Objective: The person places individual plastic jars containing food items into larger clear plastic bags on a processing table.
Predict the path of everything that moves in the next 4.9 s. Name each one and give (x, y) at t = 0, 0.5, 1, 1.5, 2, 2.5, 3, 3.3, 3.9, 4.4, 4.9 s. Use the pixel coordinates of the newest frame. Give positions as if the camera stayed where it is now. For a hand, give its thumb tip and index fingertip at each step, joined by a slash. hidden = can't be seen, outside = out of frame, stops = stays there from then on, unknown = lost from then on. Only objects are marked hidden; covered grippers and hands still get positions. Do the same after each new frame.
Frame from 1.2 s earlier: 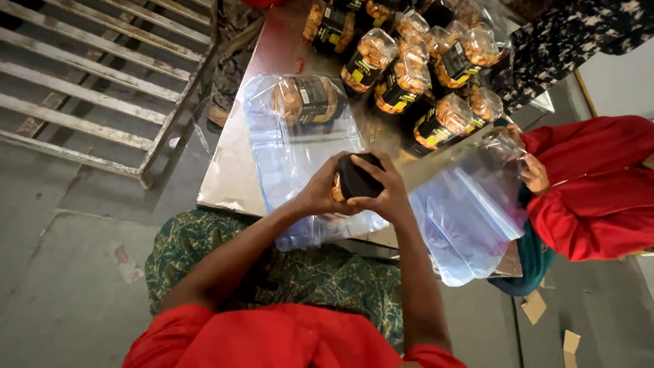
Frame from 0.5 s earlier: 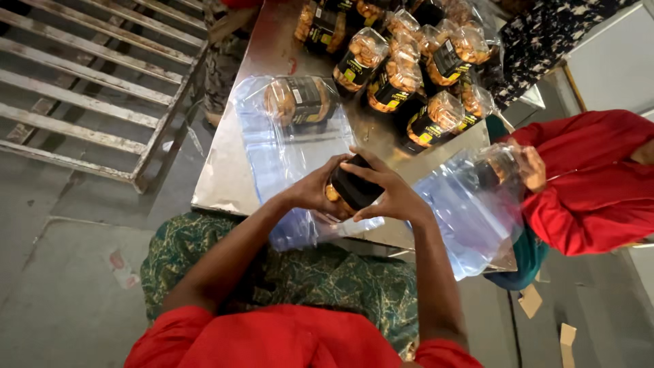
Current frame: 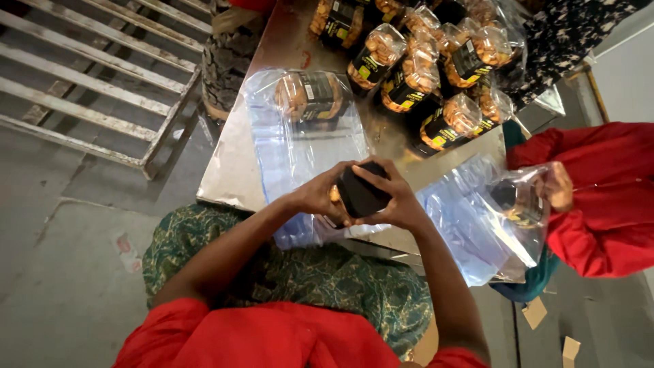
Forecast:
left hand: (347, 224)/(359, 163) (350, 222)/(359, 164) (357, 215)/(354, 160) (364, 212)/(351, 158) (361, 213)/(343, 158) (351, 221)/(359, 158) (352, 221)/(358, 163) (357, 217)/(354, 161) (362, 212)/(351, 158) (365, 213)/(348, 158) (365, 220)/(353, 156)
right hand: (356, 223)/(354, 169) (354, 225)/(359, 174) (348, 215)/(366, 167) (343, 204)/(369, 162) (348, 197)/(374, 170) (356, 222)/(351, 170) (352, 223)/(355, 171) (348, 219)/(357, 169) (345, 211)/(361, 163) (341, 205)/(362, 161) (426, 188)/(404, 162)

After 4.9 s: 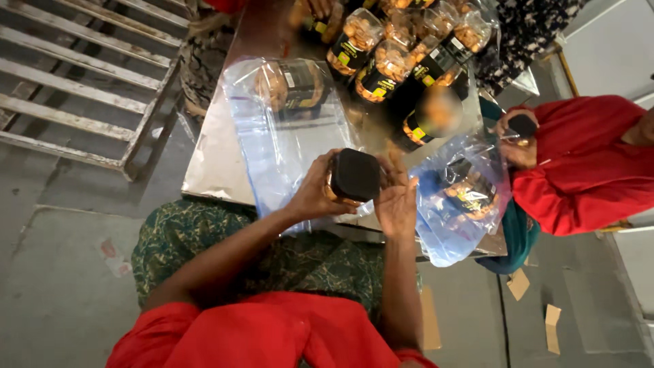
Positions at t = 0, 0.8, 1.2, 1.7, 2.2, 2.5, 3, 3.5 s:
clear snack jar with black lid: (354, 178) (354, 177) (354, 178) (352, 177) (353, 184) (350, 193) (373, 186) (376, 187)
left hand: (355, 214)/(340, 149) (349, 205)/(337, 150) (349, 205)/(340, 150) (349, 210)/(344, 146) (345, 217)/(348, 154) (332, 219)/(347, 157) (314, 221)/(325, 195) (309, 229)/(312, 223)
right hand: (415, 179)/(392, 153) (340, 196)/(364, 161) (340, 196)/(365, 163) (369, 202)/(374, 178) (357, 216)/(389, 177) (333, 220)/(367, 177) (349, 205)/(397, 178) (356, 209)/(410, 180)

